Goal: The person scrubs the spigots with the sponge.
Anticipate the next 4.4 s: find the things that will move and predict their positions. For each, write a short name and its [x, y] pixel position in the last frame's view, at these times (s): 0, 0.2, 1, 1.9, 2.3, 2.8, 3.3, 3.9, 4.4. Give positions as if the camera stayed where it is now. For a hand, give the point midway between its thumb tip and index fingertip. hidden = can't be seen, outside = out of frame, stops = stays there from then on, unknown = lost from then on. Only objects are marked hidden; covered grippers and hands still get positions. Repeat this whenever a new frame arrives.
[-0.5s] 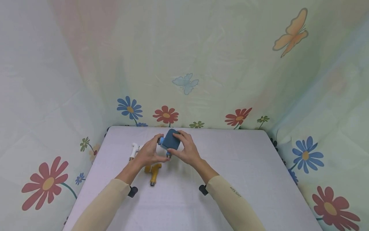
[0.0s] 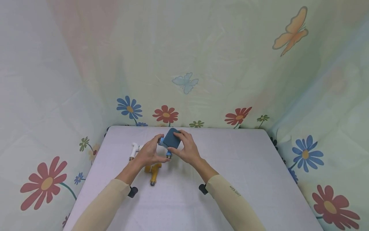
dark teal sponge: [172, 138] [172, 138] [173, 137] [175, 136] [177, 136] [178, 135] [179, 135] [180, 135] [173, 143]

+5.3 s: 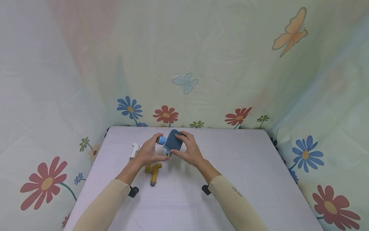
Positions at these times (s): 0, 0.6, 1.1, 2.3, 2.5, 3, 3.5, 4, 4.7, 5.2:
dark teal sponge: [174, 141] [175, 139] [176, 137] [181, 136] [182, 136] stops
blue spigot: [164, 143] [166, 145] [167, 146] [169, 149] [170, 150] [173, 164] [173, 168] [171, 171] [168, 171] [166, 169]
left hand: [175, 146] [176, 147] [177, 148] [177, 152] [177, 153] [179, 166] [179, 170] [178, 173] [175, 172] [173, 171]
right hand: [181, 144] [182, 142] [184, 141] [189, 137] [190, 137] stops

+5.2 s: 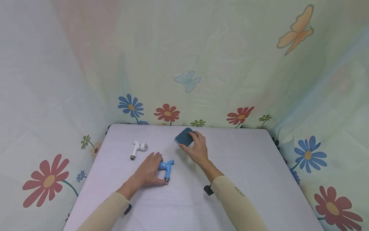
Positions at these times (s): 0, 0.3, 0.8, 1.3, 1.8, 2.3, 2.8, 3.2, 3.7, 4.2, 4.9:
left hand: [174, 170] [172, 169] [171, 162] [159, 146] [147, 147] [144, 150] [144, 150] [145, 150] [146, 152] [146, 151] [148, 147]

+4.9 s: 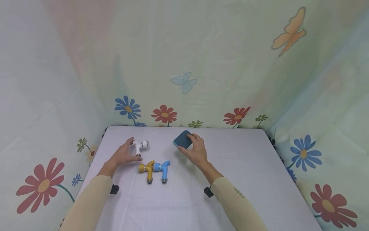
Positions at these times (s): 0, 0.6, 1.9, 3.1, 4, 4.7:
dark teal sponge: [183, 140] [180, 141] [170, 148] [172, 143] [176, 141] [171, 145]
white spigot: [139, 146] [152, 146] [162, 143] [166, 156] [168, 153] [162, 148]
left hand: [146, 148] [159, 146] [173, 147] [175, 148] [176, 150] [171, 148]
right hand: [191, 141] [188, 142] [178, 151] [180, 146] [184, 143] [179, 148]

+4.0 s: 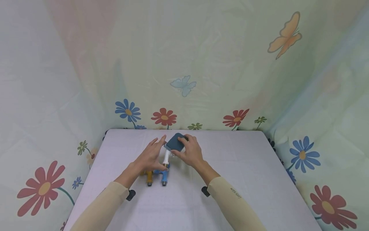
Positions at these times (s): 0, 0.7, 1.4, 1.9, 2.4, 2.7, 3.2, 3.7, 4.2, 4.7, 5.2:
dark teal sponge: [175, 142] [171, 147] [168, 150] [170, 147] [171, 145] [172, 143] [174, 142] [177, 141] [182, 139] [179, 141] [179, 141]
white spigot: [167, 154] [161, 149] [160, 144] [163, 158] [164, 156] [164, 155] [165, 153] [166, 152] [163, 147] [162, 141] [162, 143]
left hand: [175, 152] [171, 150] [172, 150] [174, 151] [175, 151] [174, 152] [174, 152] [174, 153] [173, 147] [172, 143] [174, 146]
right hand: [183, 145] [178, 150] [175, 153] [176, 151] [178, 149] [179, 146] [181, 144] [185, 143] [190, 139] [187, 142] [187, 141]

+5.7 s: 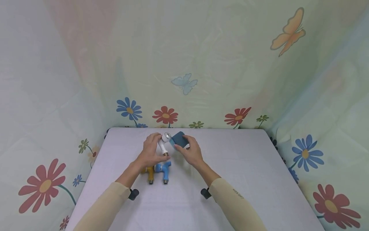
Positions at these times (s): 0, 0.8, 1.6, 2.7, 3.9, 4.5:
white spigot: [163, 143] [164, 145] [164, 148] [163, 145] [164, 147] [168, 149]
right hand: [187, 140] [183, 142] [183, 143] [181, 144] [180, 144] [182, 141]

